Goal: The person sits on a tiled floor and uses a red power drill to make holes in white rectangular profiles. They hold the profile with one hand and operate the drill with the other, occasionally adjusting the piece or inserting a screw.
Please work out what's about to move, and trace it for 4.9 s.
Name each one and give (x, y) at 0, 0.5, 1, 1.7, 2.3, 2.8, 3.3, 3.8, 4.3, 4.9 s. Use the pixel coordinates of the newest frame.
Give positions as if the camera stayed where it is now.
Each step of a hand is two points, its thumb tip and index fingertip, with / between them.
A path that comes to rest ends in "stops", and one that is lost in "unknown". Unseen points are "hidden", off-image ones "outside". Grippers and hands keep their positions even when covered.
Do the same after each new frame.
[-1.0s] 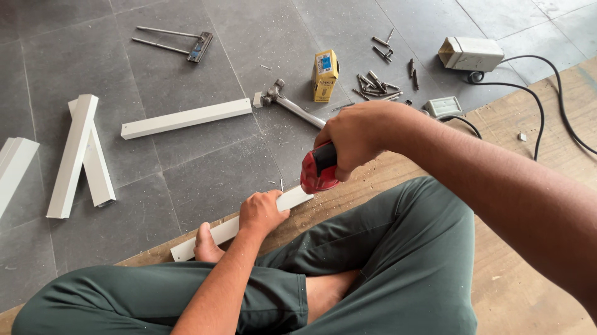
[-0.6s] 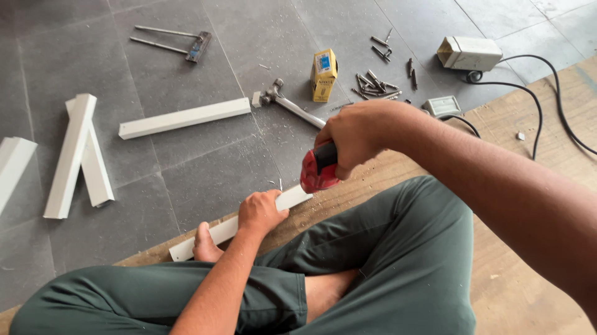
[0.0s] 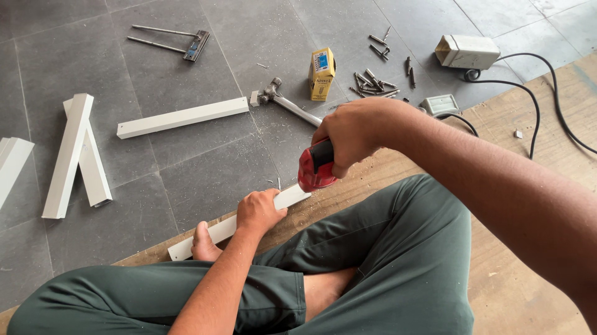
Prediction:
red and black power drill: (317, 166) (317, 166) (316, 166) (324, 158) (332, 157) (336, 158) (331, 159) stops
left hand: (289, 207)/(281, 189) (288, 207)/(281, 189) (289, 209)/(280, 189) (301, 131)/(307, 136) (306, 133)/(305, 148) (309, 133)/(309, 148) (302, 136)/(303, 150) stops
right hand: (347, 176)/(327, 155) (347, 176)/(324, 155) (349, 176)/(324, 156) (344, 180)/(335, 155) (368, 163)/(376, 153) (371, 166)/(379, 155) (367, 162)/(374, 152) stops

